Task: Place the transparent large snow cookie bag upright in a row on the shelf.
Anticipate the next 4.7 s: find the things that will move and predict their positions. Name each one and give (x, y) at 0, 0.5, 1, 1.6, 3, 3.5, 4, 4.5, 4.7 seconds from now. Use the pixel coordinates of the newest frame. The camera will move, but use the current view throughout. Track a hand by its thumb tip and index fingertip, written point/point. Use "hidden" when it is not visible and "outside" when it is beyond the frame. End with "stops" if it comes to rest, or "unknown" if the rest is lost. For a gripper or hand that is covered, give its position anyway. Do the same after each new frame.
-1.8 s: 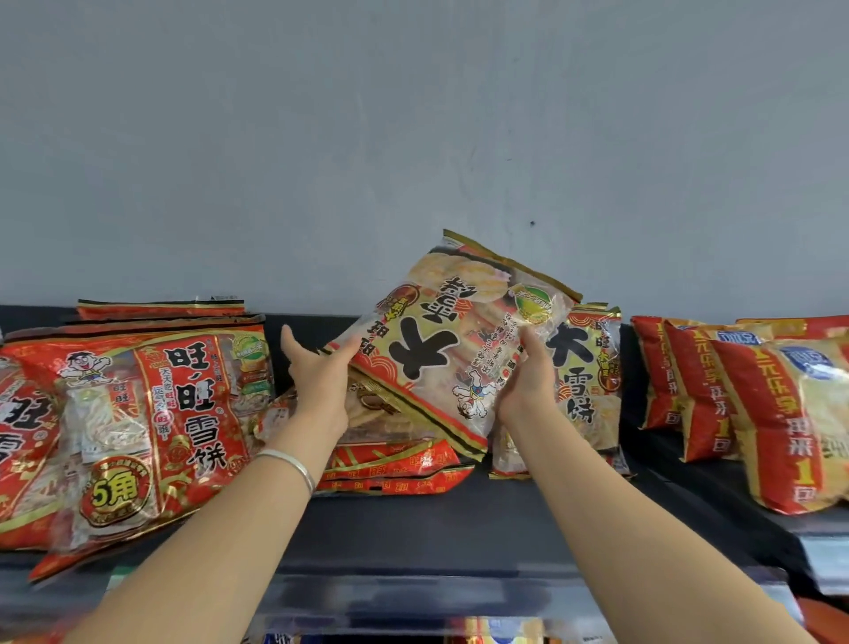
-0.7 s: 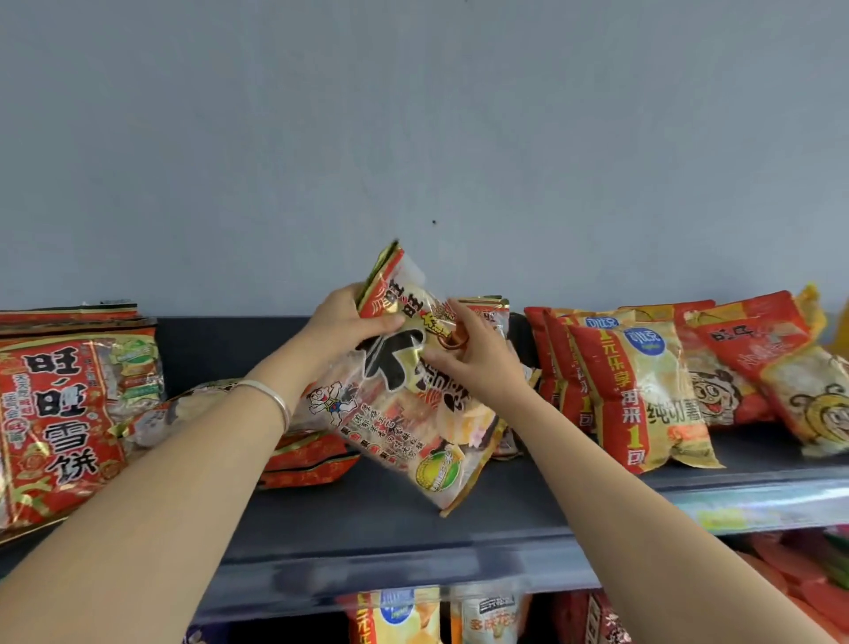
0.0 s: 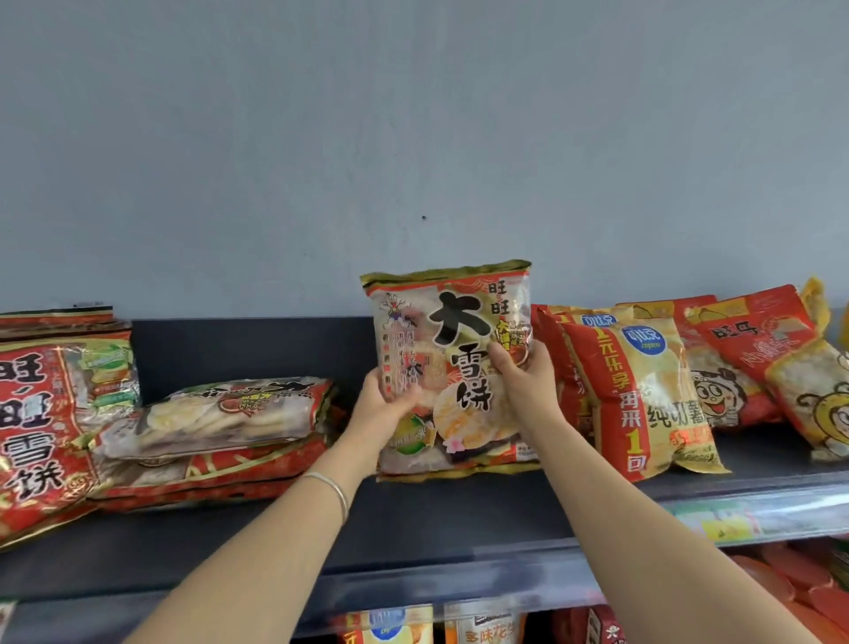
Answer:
transparent large snow cookie bag: (451, 372) (444, 391) (458, 396) (361, 400) stops
transparent large snow cookie bag: (219, 416) (219, 416) (219, 416) (206, 405) (227, 411) (260, 413) (396, 401) (467, 413) (478, 417)
left hand: (421, 386)/(387, 364) (427, 412)/(383, 387) (390, 398)/(383, 368) (199, 425)/(198, 392) (237, 420)/(226, 376) (210, 395)/(205, 371) (365, 426)/(328, 387) (444, 462)/(399, 402) (449, 461)/(414, 404)
right hand: (490, 344)/(505, 339) (497, 392)/(521, 382) (426, 398)/(429, 372) (224, 438)/(230, 393) (275, 408)/(261, 442) (260, 429)/(279, 416) (457, 400)/(478, 375) (507, 439)/(547, 403) (519, 442)/(530, 406)

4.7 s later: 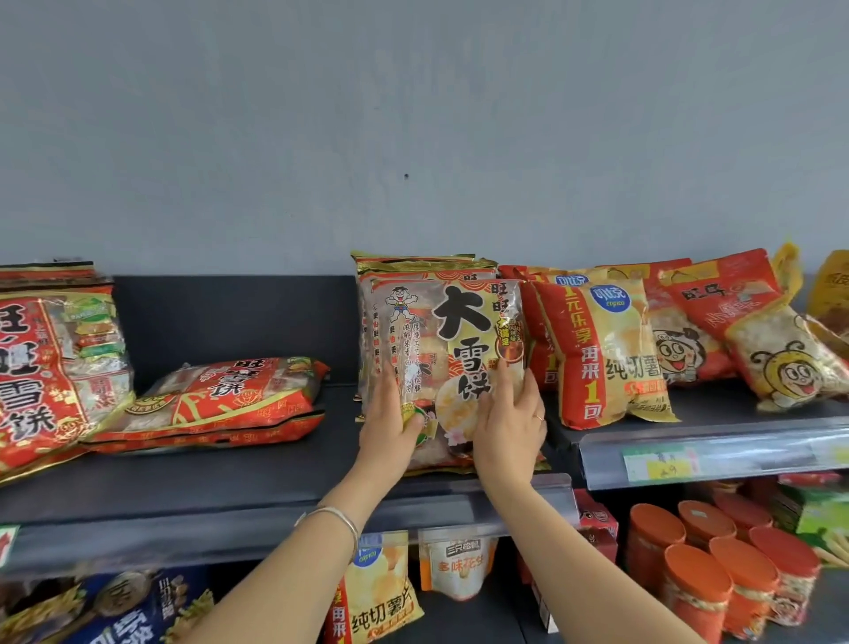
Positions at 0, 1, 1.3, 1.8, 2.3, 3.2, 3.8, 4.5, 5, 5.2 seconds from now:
pair of red snow cookie bags: (212, 402) (203, 394) (203, 384) (211, 348) (213, 327) (183, 363) (240, 370) (220, 369) (205, 363) (194, 370)
left hand: (421, 410)/(390, 357) (213, 432)/(222, 373) (203, 407)/(216, 374) (200, 353)/(138, 307) (256, 391)/(198, 314) (174, 358)/(149, 333) (200, 345)/(169, 333) (108, 289)/(113, 314) (114, 299)/(100, 313) (136, 323)/(122, 318)
right hand: (487, 393)/(500, 360) (235, 433)/(231, 374) (268, 416)/(260, 381) (289, 345)/(293, 348) (265, 294)/(260, 296) (254, 343)/(278, 331) (306, 352)/(321, 366) (330, 351)/(314, 358) (274, 275)/(270, 291) (209, 267)/(214, 273)

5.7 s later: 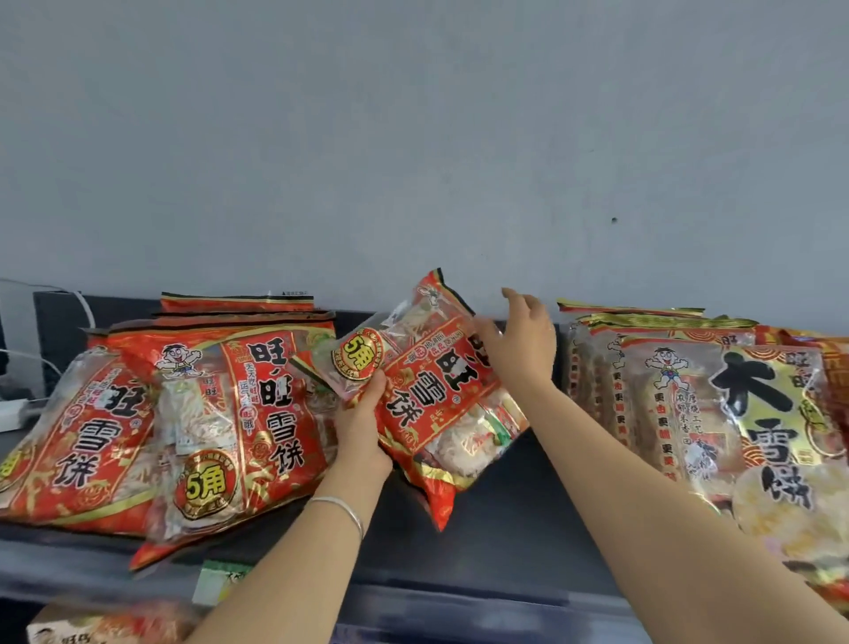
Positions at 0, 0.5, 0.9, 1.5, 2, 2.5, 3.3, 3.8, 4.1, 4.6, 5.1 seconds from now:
pair of red snow cookie bags: (431, 392) (468, 386) (476, 394) (451, 388) (445, 391) (443, 387) (445, 319) stops
red snow cookie bag: (239, 425) (239, 425) (239, 425) (239, 425) (239, 425) (239, 425) (234, 413) (412, 411) (425, 413) (440, 405) (439, 409)
left hand: (390, 370)/(378, 377) (439, 411)/(442, 432) (433, 430)/(407, 388) (429, 431)/(390, 384) (424, 439)/(386, 392) (397, 399)/(392, 371) (229, 419)/(151, 361) (384, 413)/(327, 361) (414, 435)/(348, 390) (411, 438)/(361, 387) (288, 433)/(278, 386)
right hand: (474, 311)/(505, 288) (508, 381)/(529, 383) (510, 399)/(542, 386) (491, 390)/(519, 376) (451, 429)/(513, 390) (418, 379)/(434, 352) (327, 393)/(349, 390) (491, 403)/(495, 409) (512, 413)/(506, 414) (480, 426)/(505, 396) (313, 460)/(314, 422)

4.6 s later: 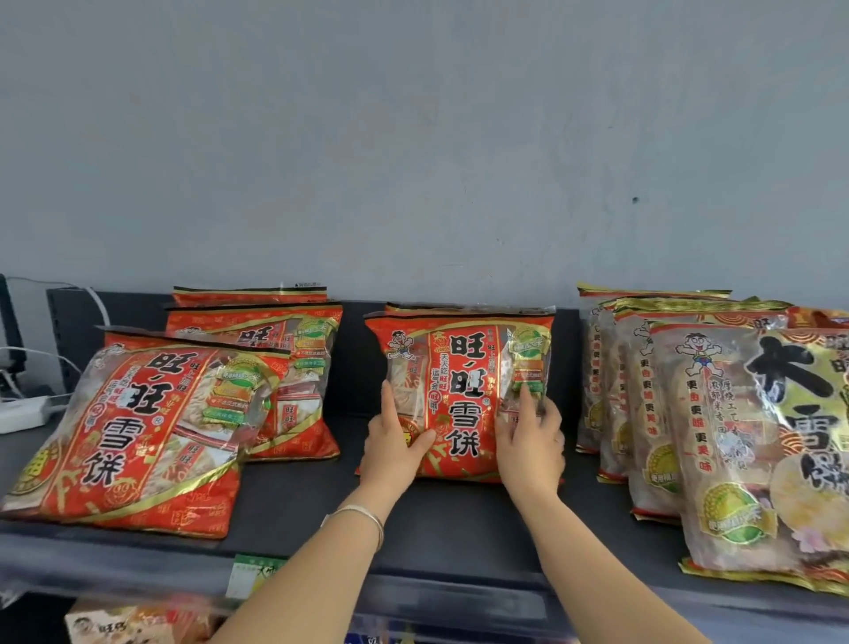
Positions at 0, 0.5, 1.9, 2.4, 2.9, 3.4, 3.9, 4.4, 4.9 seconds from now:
red snow cookie bag: (139, 432) (139, 432) (189, 423) (150, 436) stops
left hand: (432, 428)/(380, 378) (311, 427)/(299, 380) (145, 426)/(99, 405) (258, 420)/(250, 391) (779, 479)/(774, 458) outside outside outside outside
right hand: (503, 416)/(526, 385) (338, 453)/(337, 415) (233, 417)/(310, 403) (319, 464)/(343, 423) (843, 510)/(818, 477) outside outside outside outside

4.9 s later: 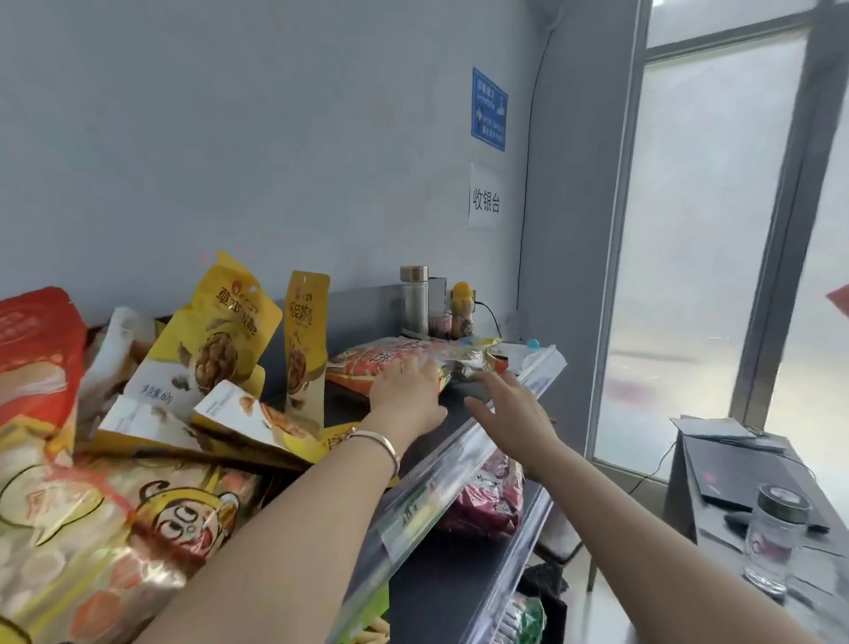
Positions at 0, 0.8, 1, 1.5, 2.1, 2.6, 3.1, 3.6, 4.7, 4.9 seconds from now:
red snow cookie bag: (398, 363) (426, 359) (428, 365) (496, 323) (128, 293) hidden hidden hidden hidden hidden
left hand: (444, 403)/(432, 352) (455, 378)/(457, 350) (478, 381)/(474, 357) (393, 284)/(390, 303) outside unknown
right hand: (466, 396)/(473, 372) (462, 327)/(452, 363) (436, 357)/(450, 365) (531, 347)/(533, 332) (241, 317)/(248, 299) unknown

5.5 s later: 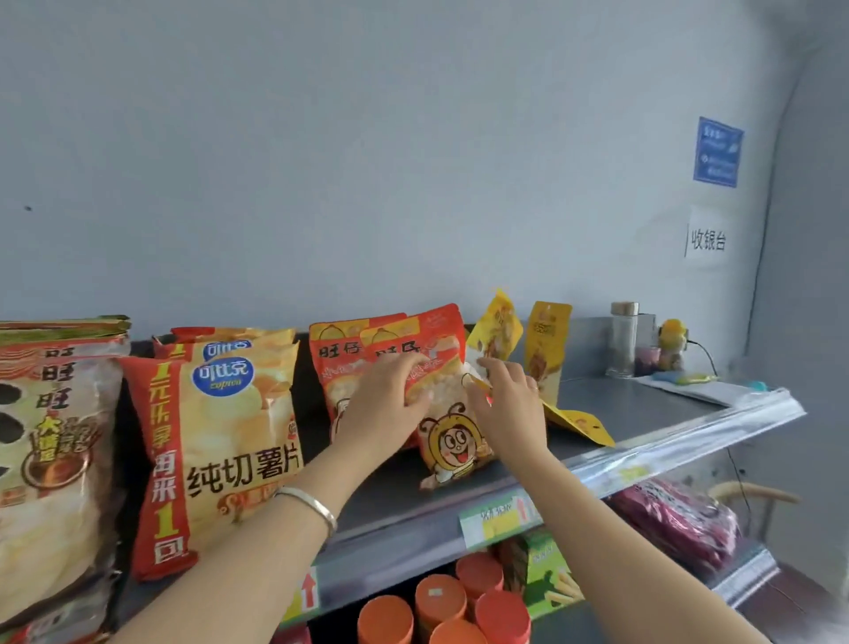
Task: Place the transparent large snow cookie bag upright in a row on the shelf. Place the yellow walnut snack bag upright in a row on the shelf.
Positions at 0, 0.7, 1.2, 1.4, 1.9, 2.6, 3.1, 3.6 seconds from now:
yellow walnut snack bag: (545, 351) (545, 351) (548, 354) (546, 354) (602, 354) stops
yellow walnut snack bag: (573, 421) (573, 421) (562, 411) (554, 412) (569, 353) (549, 357) (565, 358) (586, 351)
left hand: (432, 387)/(429, 352) (565, 396)/(561, 363) (584, 439)/(565, 401) (554, 423)/(562, 406) (548, 337)/(543, 345) (544, 355)/(541, 340) (582, 378)/(553, 347) (587, 382)/(551, 350)
right hand: (474, 377)/(481, 356) (572, 369)/(577, 350) (541, 373)/(552, 352) (546, 370)/(545, 372) (614, 363)/(619, 370) (622, 361)/(616, 365) (609, 350)/(615, 337) (609, 362)/(615, 377)

